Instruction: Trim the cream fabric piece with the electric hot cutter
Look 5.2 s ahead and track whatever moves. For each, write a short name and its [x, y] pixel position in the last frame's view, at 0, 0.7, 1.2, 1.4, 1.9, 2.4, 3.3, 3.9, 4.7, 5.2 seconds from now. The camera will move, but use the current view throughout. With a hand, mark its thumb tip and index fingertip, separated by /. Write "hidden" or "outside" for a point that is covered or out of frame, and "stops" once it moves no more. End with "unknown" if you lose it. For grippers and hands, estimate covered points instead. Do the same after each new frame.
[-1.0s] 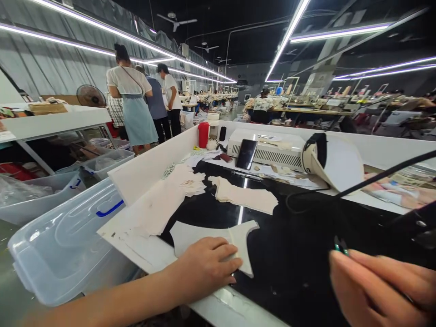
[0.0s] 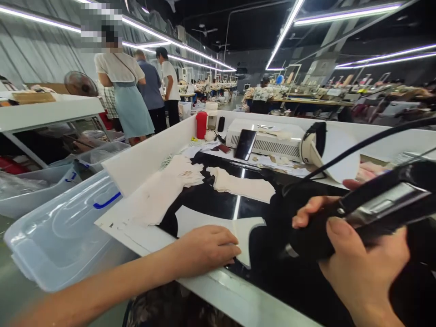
black electric hot cutter: [364, 211] [362, 228] [357, 228] [354, 227] [359, 228] stops
left hand: [236, 260]/[237, 256] [242, 261]/[235, 273] [244, 260]/[245, 266] [246, 262]/[245, 267] [249, 254]/[246, 260] [249, 255]/[245, 262] [246, 274]/[248, 261] [246, 278]/[247, 259] [243, 276]/[247, 264] [242, 275]/[246, 263]
right hand: [318, 210]/[346, 187] [308, 236]/[323, 205] [304, 229]/[319, 201] [297, 229]/[317, 202] [295, 232]/[317, 204] [297, 235]/[318, 207] [299, 232]/[319, 207] [301, 235]/[319, 208] [298, 233]/[316, 208] [299, 228]/[318, 206]

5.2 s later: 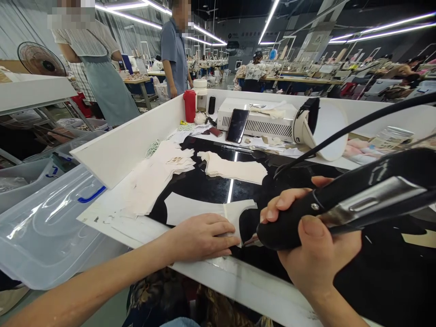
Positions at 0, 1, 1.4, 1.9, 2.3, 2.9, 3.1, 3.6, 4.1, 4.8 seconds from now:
cream fabric piece: [211, 210] [211, 211] [211, 210] [210, 210] [210, 210] [211, 210] [211, 210] [211, 209] [210, 218] [188, 218]
black electric hot cutter: [349, 200] [347, 199] [346, 198] [346, 200] [347, 198] [342, 196] [347, 198] [346, 198] [370, 206] [350, 173]
left hand: [234, 252]/[239, 241] [236, 252]/[240, 241] [236, 253]/[240, 242] [236, 252]/[240, 241] [236, 251]/[240, 241] [236, 253]/[240, 240] [235, 252]/[240, 241] [232, 247]/[240, 233] [229, 261]/[232, 254] [250, 240]/[258, 230]
right hand: [295, 207]/[313, 182] [289, 209]/[308, 182] [293, 210]/[310, 183] [290, 209]/[309, 184] [291, 206]/[311, 182] [285, 201]/[308, 181] [289, 203]/[309, 181] [281, 204]/[305, 182] [296, 212]/[318, 186] [302, 175]/[321, 171]

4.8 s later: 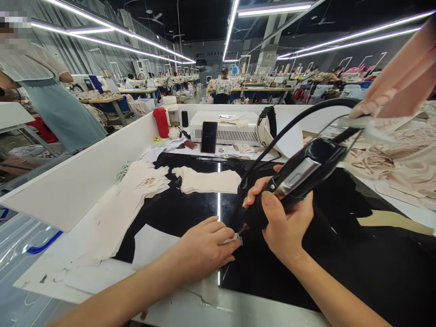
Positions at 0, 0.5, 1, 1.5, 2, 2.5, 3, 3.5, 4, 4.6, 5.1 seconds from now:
black electric hot cutter: [296, 182] [300, 178] [300, 178] [298, 177] [299, 177] [305, 184] [305, 184] [304, 185] [288, 177] [293, 177] [293, 177]
left hand: [235, 257]/[240, 244] [232, 256]/[236, 239] [231, 253]/[235, 239] [231, 252]/[235, 239] [232, 253]/[236, 239] [228, 250]/[234, 239] [221, 241]/[227, 244] stops
right hand: [259, 189]/[276, 181] [260, 192]/[276, 183] [261, 190]/[277, 180] [262, 187]/[277, 181] [261, 187]/[277, 179] [262, 194]/[278, 185] [262, 198]/[279, 188] [264, 197]/[282, 177] [252, 188]/[270, 169] [253, 186]/[269, 173] [258, 185]/[275, 170]

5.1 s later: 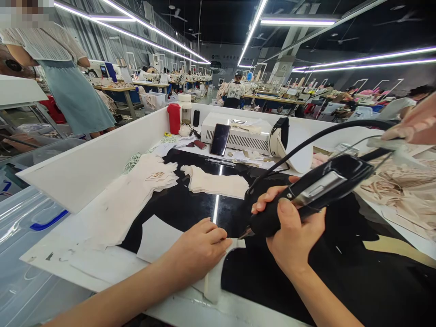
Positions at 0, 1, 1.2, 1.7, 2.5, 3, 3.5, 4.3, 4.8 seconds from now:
cream fabric piece: [173, 239] [174, 239] [174, 238] [186, 235] [189, 238] [192, 238] [193, 237] stops
black electric hot cutter: [313, 191] [320, 200] [317, 199] [336, 214] [335, 226] [310, 202] [296, 192] [308, 214] [299, 200]
left hand: [225, 243]/[231, 246] [226, 245]/[229, 246] [224, 244]/[230, 243] [197, 253]/[214, 260] [240, 306]/[230, 251] [243, 309]/[232, 250] [242, 311]/[233, 252] [231, 321]/[230, 264] [232, 319]/[230, 265]
right hand: [275, 193]/[293, 181] [276, 202]/[292, 188] [277, 201]/[291, 189] [280, 217]/[300, 200] [282, 230]/[302, 209] [267, 204]/[288, 190] [256, 196]/[276, 185] [261, 214]/[284, 201] [253, 203]/[276, 190]

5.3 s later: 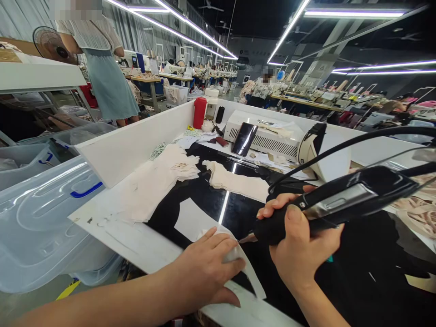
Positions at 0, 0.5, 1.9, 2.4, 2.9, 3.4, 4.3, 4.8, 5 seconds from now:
cream fabric piece: [208, 226] [223, 240] [207, 235] [205, 229] [204, 227] [204, 227] [205, 242] [231, 242] [231, 240]
black electric hot cutter: [332, 203] [355, 201] [377, 235] [378, 236] [369, 239] [351, 216] [348, 218] [368, 239] [372, 240]
left hand: [242, 314]/[243, 264] [199, 245]/[223, 251] [237, 265]/[241, 273] [238, 262]/[241, 259] [234, 269]/[239, 259] [235, 270]/[244, 259] [243, 301]/[249, 272] [241, 278]/[238, 270] [239, 276]/[240, 265]
right hand: [282, 198]/[307, 194] [301, 197]/[326, 192] [313, 228]/[331, 213] [313, 231]/[329, 214] [312, 230]/[334, 213] [300, 208]/[323, 198] [293, 211]/[316, 200] [309, 231]/[327, 214] [310, 231]/[328, 213]

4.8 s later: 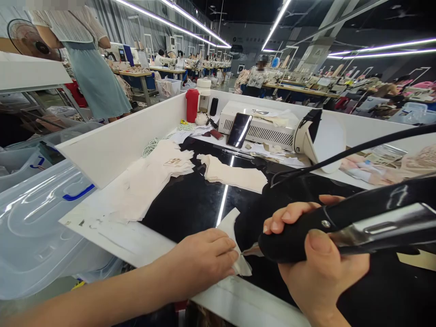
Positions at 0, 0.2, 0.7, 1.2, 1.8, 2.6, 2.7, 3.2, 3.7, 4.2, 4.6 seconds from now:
cream fabric piece: [228, 234] [228, 233] [228, 232] [229, 233] [230, 234] [214, 270] [213, 268] [214, 273] stops
black electric hot cutter: [361, 224] [365, 226] [364, 224] [351, 212] [338, 201] [355, 215] [359, 216] [348, 221] [337, 210] [326, 198] [320, 188]
left hand: [239, 269]/[236, 261] [237, 267]/[237, 256] [235, 270]/[239, 257] [235, 272]/[238, 257] [236, 273]/[238, 257] [232, 244]/[236, 243] [229, 243]/[232, 242] [225, 265]/[232, 251] [228, 267]/[235, 251] stops
right hand: [302, 220]/[320, 201] [303, 220]/[321, 201] [299, 221]/[318, 200] [297, 207]/[321, 192] [287, 197]/[310, 186] [296, 213]/[317, 198] [294, 212]/[316, 197] [292, 212]/[315, 199] [290, 205]/[316, 190] [277, 196]/[304, 185] [273, 189]/[299, 177]

